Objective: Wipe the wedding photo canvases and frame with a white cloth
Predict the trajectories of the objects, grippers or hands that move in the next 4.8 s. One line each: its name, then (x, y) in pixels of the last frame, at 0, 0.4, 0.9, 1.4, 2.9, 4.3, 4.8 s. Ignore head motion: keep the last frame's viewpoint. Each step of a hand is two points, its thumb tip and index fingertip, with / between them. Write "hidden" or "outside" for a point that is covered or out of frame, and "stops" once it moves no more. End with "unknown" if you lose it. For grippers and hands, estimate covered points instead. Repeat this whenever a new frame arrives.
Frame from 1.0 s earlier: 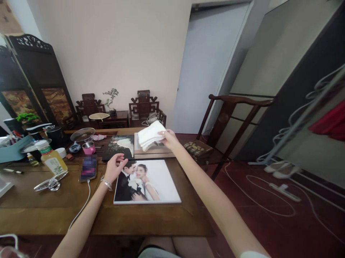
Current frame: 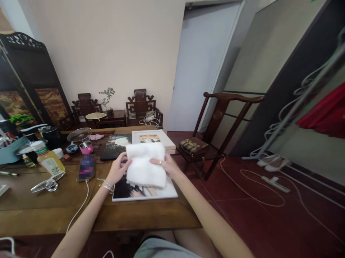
white folded cloth: (146, 165) (173, 167) (165, 165) (167, 171) (156, 164) (155, 181) (162, 189)
left hand: (131, 160)/(130, 155) (128, 174)/(122, 164) (133, 176)/(130, 166) (128, 173)/(129, 165) stops
right hand: (151, 160)/(152, 155) (179, 175)/(173, 181) (166, 175)/(160, 174) (168, 186)/(160, 183) (152, 175)/(149, 173) (155, 196)/(149, 194) (171, 210)/(159, 211)

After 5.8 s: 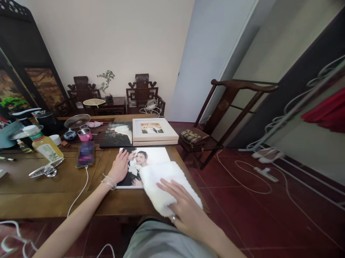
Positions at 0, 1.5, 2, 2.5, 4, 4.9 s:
white folded cloth: (168, 186) (152, 156) (152, 171) (152, 170) (146, 156) (145, 163)
right hand: (174, 212)/(168, 215) (148, 169)/(144, 165) (153, 189)/(149, 186) (151, 188)/(146, 186) (138, 167)/(136, 162) (140, 180)/(136, 177)

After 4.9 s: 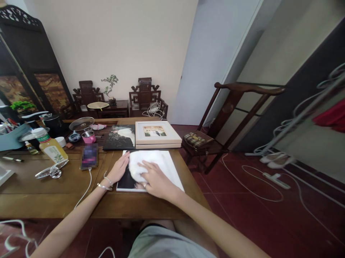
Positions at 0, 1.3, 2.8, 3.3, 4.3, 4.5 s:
white folded cloth: (148, 166) (146, 154) (169, 183) (166, 158) (164, 155) (165, 158)
left hand: (129, 159)/(131, 154) (133, 165)/(137, 161) (131, 164)/(134, 158) stops
right hand: (143, 183)/(139, 179) (143, 154)/(145, 158) (179, 207)/(167, 208) (171, 171)/(160, 166) (168, 164)/(160, 164) (167, 170)/(158, 167)

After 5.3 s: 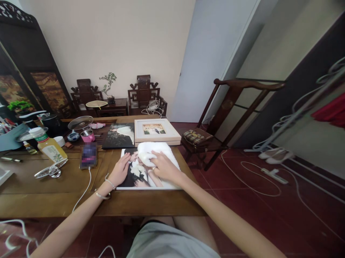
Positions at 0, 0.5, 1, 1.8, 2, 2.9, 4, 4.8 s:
white folded cloth: (156, 155) (161, 187) (151, 154) (153, 157) (146, 160) (136, 150) (170, 169) (165, 158)
right hand: (156, 168)/(148, 164) (161, 215)/(154, 212) (149, 167)/(141, 162) (148, 171)/(143, 167) (144, 175)/(138, 172) (139, 154)/(135, 157) (171, 187)/(162, 184) (168, 170)/(160, 167)

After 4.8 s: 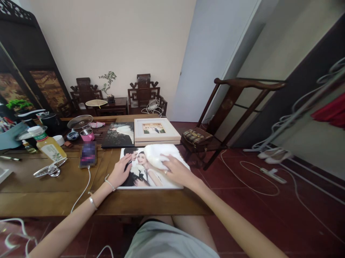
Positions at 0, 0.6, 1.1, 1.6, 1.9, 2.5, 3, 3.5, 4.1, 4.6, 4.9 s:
white folded cloth: (164, 157) (164, 161) (168, 165) (162, 160) (158, 154) (157, 165) (154, 170) (153, 162) (160, 185) (149, 154) (157, 175)
right hand: (168, 170)/(159, 166) (166, 172)/(159, 170) (171, 181)/(163, 178) (163, 174)/(156, 169) (157, 164)/(151, 162) (156, 179)/(152, 176) (156, 186)/(149, 182) (150, 175)/(147, 171) (160, 206)/(148, 200) (145, 163)/(143, 162) (158, 192)/(149, 188)

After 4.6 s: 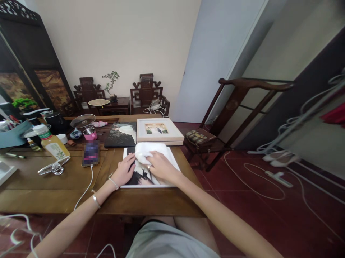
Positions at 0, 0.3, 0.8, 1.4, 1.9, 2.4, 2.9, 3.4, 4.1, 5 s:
white folded cloth: (152, 154) (160, 175) (152, 156) (157, 183) (147, 170) (158, 165) (142, 153) (167, 156) stops
left hand: (135, 165)/(139, 157) (135, 165)/(139, 157) (135, 165)/(139, 158) (132, 164)/(135, 157) (128, 157)/(132, 151) (137, 167)/(141, 159) (137, 168)/(141, 161) (135, 166)/(138, 159) stops
right hand: (148, 163)/(145, 162) (161, 192)/(152, 188) (146, 167)/(144, 164) (155, 204)/(148, 200) (146, 190)/(139, 187) (153, 165)/(153, 168) (140, 155)/(142, 159) (166, 162)/(165, 164) (179, 172)/(164, 169) (174, 170)/(162, 166)

